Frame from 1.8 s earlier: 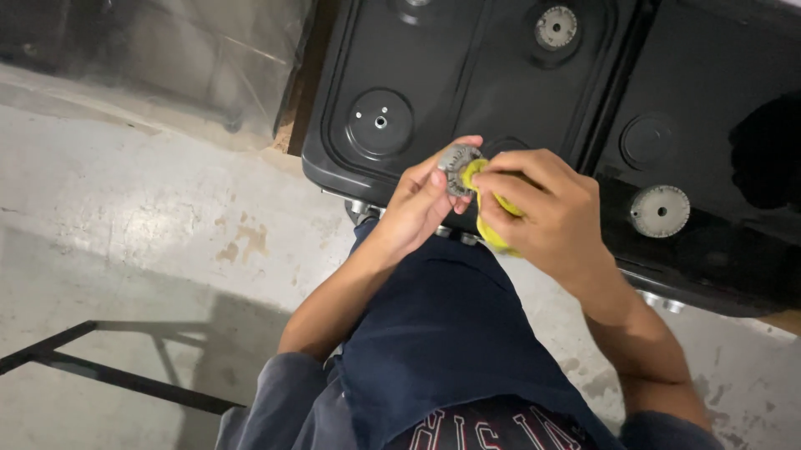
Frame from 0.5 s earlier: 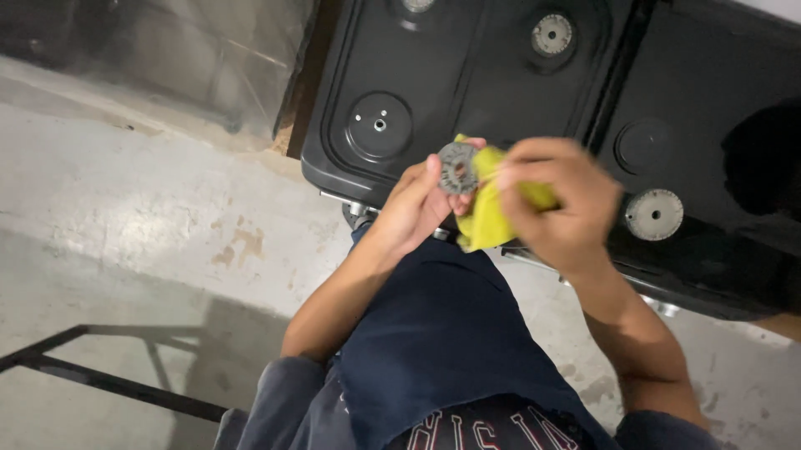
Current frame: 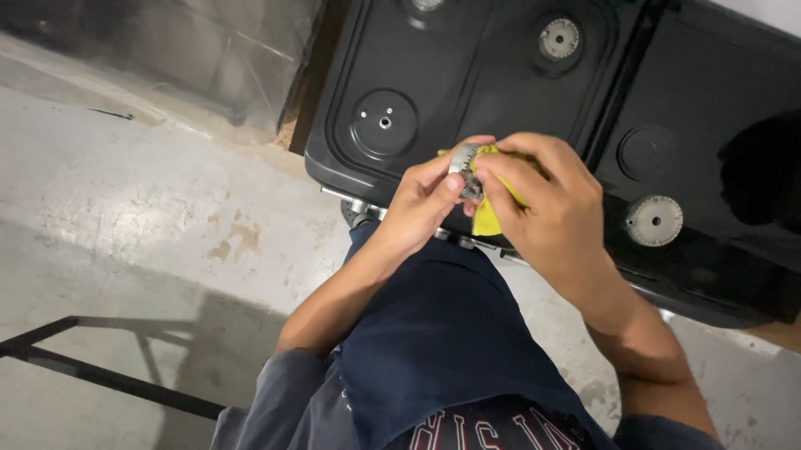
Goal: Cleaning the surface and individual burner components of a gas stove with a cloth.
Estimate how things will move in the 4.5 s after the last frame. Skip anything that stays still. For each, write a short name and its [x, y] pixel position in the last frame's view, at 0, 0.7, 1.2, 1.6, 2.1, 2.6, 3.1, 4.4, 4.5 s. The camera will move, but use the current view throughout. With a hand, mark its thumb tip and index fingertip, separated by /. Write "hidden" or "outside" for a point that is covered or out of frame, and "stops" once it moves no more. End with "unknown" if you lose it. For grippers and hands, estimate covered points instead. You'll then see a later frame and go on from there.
yellow cleaning cloth: [493, 194] [506, 210] [531, 193] [513, 202] [511, 198] [562, 220] [508, 180] [545, 208] [533, 184]
left hand: [456, 176]/[489, 142] [474, 187]/[486, 134] [438, 175]/[502, 153] [462, 203]/[482, 150] [483, 215]/[485, 149] [438, 204]/[478, 137] [461, 213]/[493, 152] [410, 175]/[479, 145] [425, 184]/[488, 147]
right hand: [478, 176]/[482, 161] [498, 171]/[500, 159] [517, 188]/[520, 174] [491, 163]/[504, 150] [493, 168]/[504, 159] [584, 195]/[587, 187] [489, 193]/[498, 169] [524, 198]/[533, 189] [512, 195]/[527, 183]

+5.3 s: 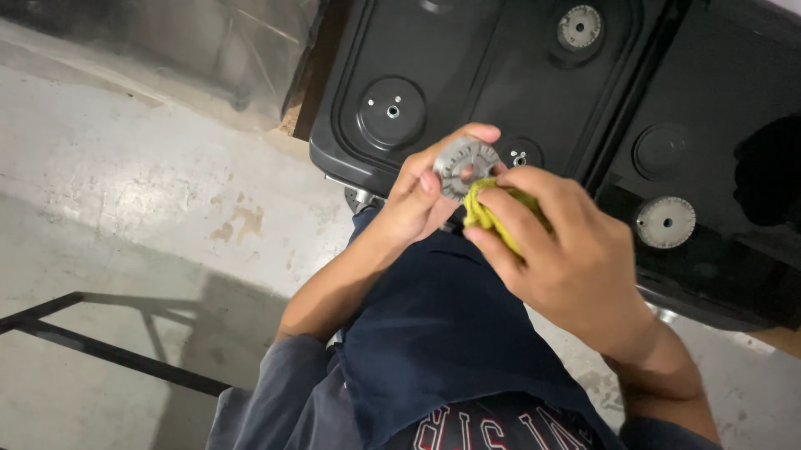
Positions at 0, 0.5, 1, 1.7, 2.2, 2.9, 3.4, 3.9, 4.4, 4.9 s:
yellow cleaning cloth: [498, 210] [482, 227] [609, 112] [619, 106] [645, 117] [611, 123] [603, 128] [601, 127] [600, 96] [581, 91]
small silver burner crown: [467, 170] [465, 128] [567, 261] [424, 154] [520, 139] [514, 137] [516, 134] [516, 137] [521, 142] [533, 153]
left hand: [424, 182]/[492, 139] [455, 167]/[443, 113] [518, 313]/[559, 244] [402, 138]/[428, 156] [498, 164]/[510, 129] [497, 165]/[502, 125] [500, 161]/[504, 125] [502, 164]/[503, 126] [503, 160]/[502, 132] [468, 155]/[468, 139]
right hand: [487, 222]/[487, 194] [485, 220]/[486, 199] [602, 135]/[614, 129] [631, 115]/[646, 112] [645, 132]/[663, 131] [602, 143]/[620, 137] [588, 147]/[604, 143] [584, 146]/[600, 140] [589, 106]/[606, 97] [594, 183]/[643, 173]

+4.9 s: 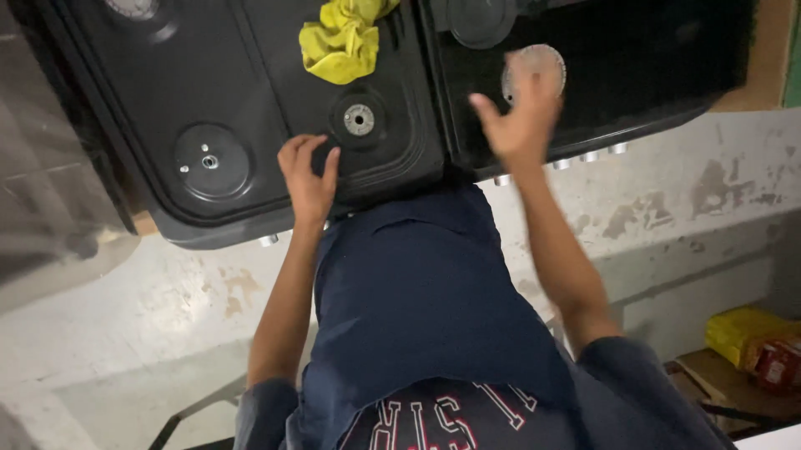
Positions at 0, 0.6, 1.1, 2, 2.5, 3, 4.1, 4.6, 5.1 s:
yellow cleaning cloth: [342, 44] [342, 44] [342, 44] [350, 95] [242, 183] [248, 188] [383, 186] [289, 240] [294, 237]
large silver burner crown: [534, 76] [480, 122] [370, 216] [212, 255] [269, 241] [272, 234] [204, 304] [189, 348] [220, 319]
left hand: [336, 150]/[323, 137] [412, 199]/[377, 130] [402, 253]/[318, 174] [192, 237]/[241, 166] [244, 201]/[272, 168] [249, 205]/[279, 175] [169, 286]/[210, 184] [219, 329]/[219, 225] [226, 302]/[238, 209]
right hand: [466, 97]/[505, 55] [502, 108]/[484, 79] [439, 152]/[370, 162] [365, 122]/[373, 41] [253, 227]/[242, 213] [258, 236]/[229, 231] [434, 169]/[382, 149] [271, 237]/[272, 227] [282, 235]/[264, 233]

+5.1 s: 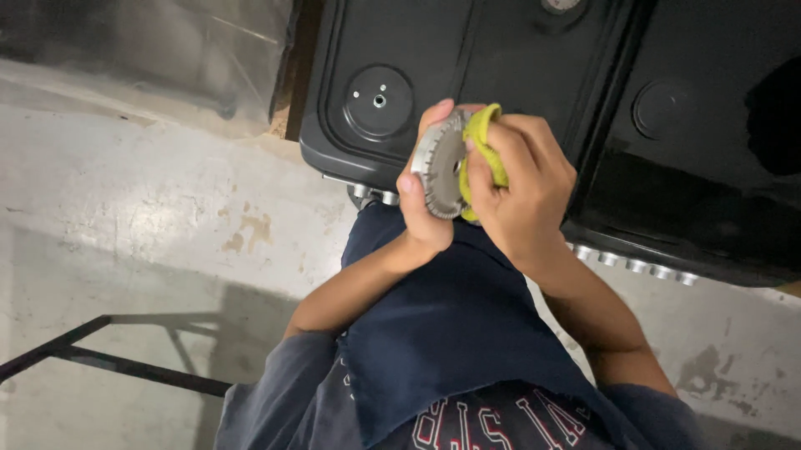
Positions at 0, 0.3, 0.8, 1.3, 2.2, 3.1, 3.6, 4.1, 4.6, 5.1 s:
yellow cleaning cloth: [482, 153] [466, 145] [470, 167] [467, 164] [516, 190] [462, 194] [535, 197] [490, 194] [512, 190] [545, 145]
large silver burner crown: [446, 165] [448, 163] [450, 167] [456, 152] [427, 139] [451, 156] [453, 163] [485, 143] [455, 145] [294, 94]
left hand: [404, 170]/[450, 104] [400, 147]/[460, 104] [412, 151]/[465, 108] [396, 119]/[479, 97] [362, 112]/[441, 72] [394, 141]/[464, 108] [392, 135]/[461, 96] [465, 178]/[473, 100] [386, 116]/[469, 83] [247, 83]/[311, 70]
right hand: [473, 145]/[482, 130] [458, 164]/[460, 144] [462, 172]/[462, 153] [447, 185]/[452, 160] [491, 177]/[505, 159] [451, 182]/[460, 165] [593, 151]/[581, 139] [494, 199]/[508, 156] [506, 191]/[513, 163] [599, 116]/[602, 102]

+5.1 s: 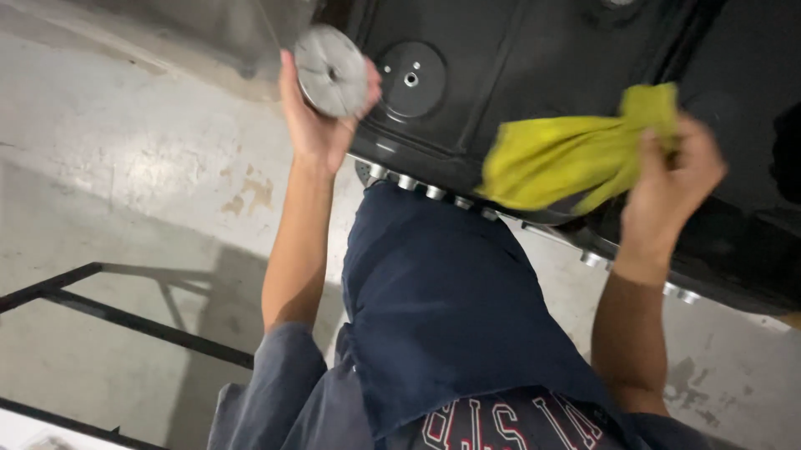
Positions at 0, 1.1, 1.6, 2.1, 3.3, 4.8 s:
yellow cleaning cloth: [582, 153] [605, 88] [605, 88] [605, 88] [600, 92] [683, 218]
large silver burner crown: [332, 72] [404, 102] [410, 62] [412, 50] [563, 101] [563, 101]
large black burner cap: [718, 129] [718, 129] [718, 129] [718, 129] [718, 129] [674, 138]
left hand: [283, 56]/[349, 48] [410, 119]/[402, 97] [413, 93]/[403, 79] [416, 93]/[403, 76] [493, 110]/[494, 81] [638, 156]/[669, 118]
right hand: [645, 128]/[651, 114] [450, 101]/[450, 86] [449, 60]/[448, 50] [446, 53]/[446, 46] [585, 111]/[581, 121] [688, 215]/[736, 204]

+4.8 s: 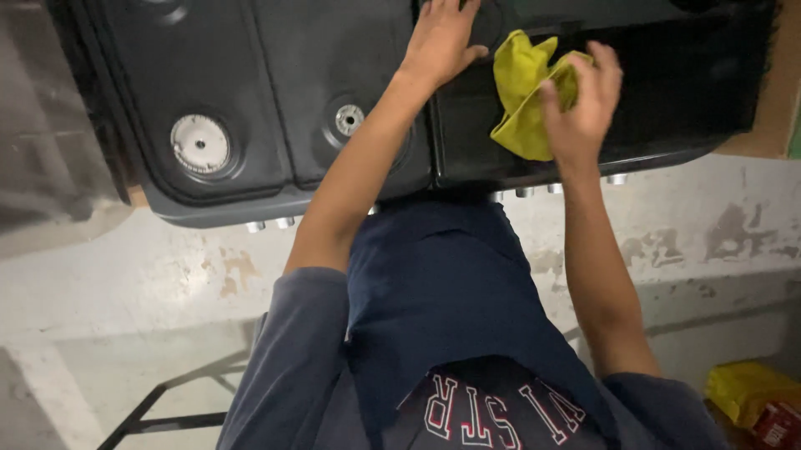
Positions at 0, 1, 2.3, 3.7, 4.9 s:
yellow cleaning cloth: [531, 98] [537, 116] [537, 116] [390, 101] [514, 51]
large black burner cap: [476, 22] [438, 36] [584, 17] hidden [275, 222]
left hand: [479, 49]/outside [434, 68]/[409, 7] [459, 49]/[444, 17] [379, 119]/[411, 96] [215, 196]/[304, 122]
right hand: [542, 88]/[574, 54] [451, 70]/outside [590, 29]/[601, 31] [379, 112]/[390, 47] [550, 105]/[568, 39]

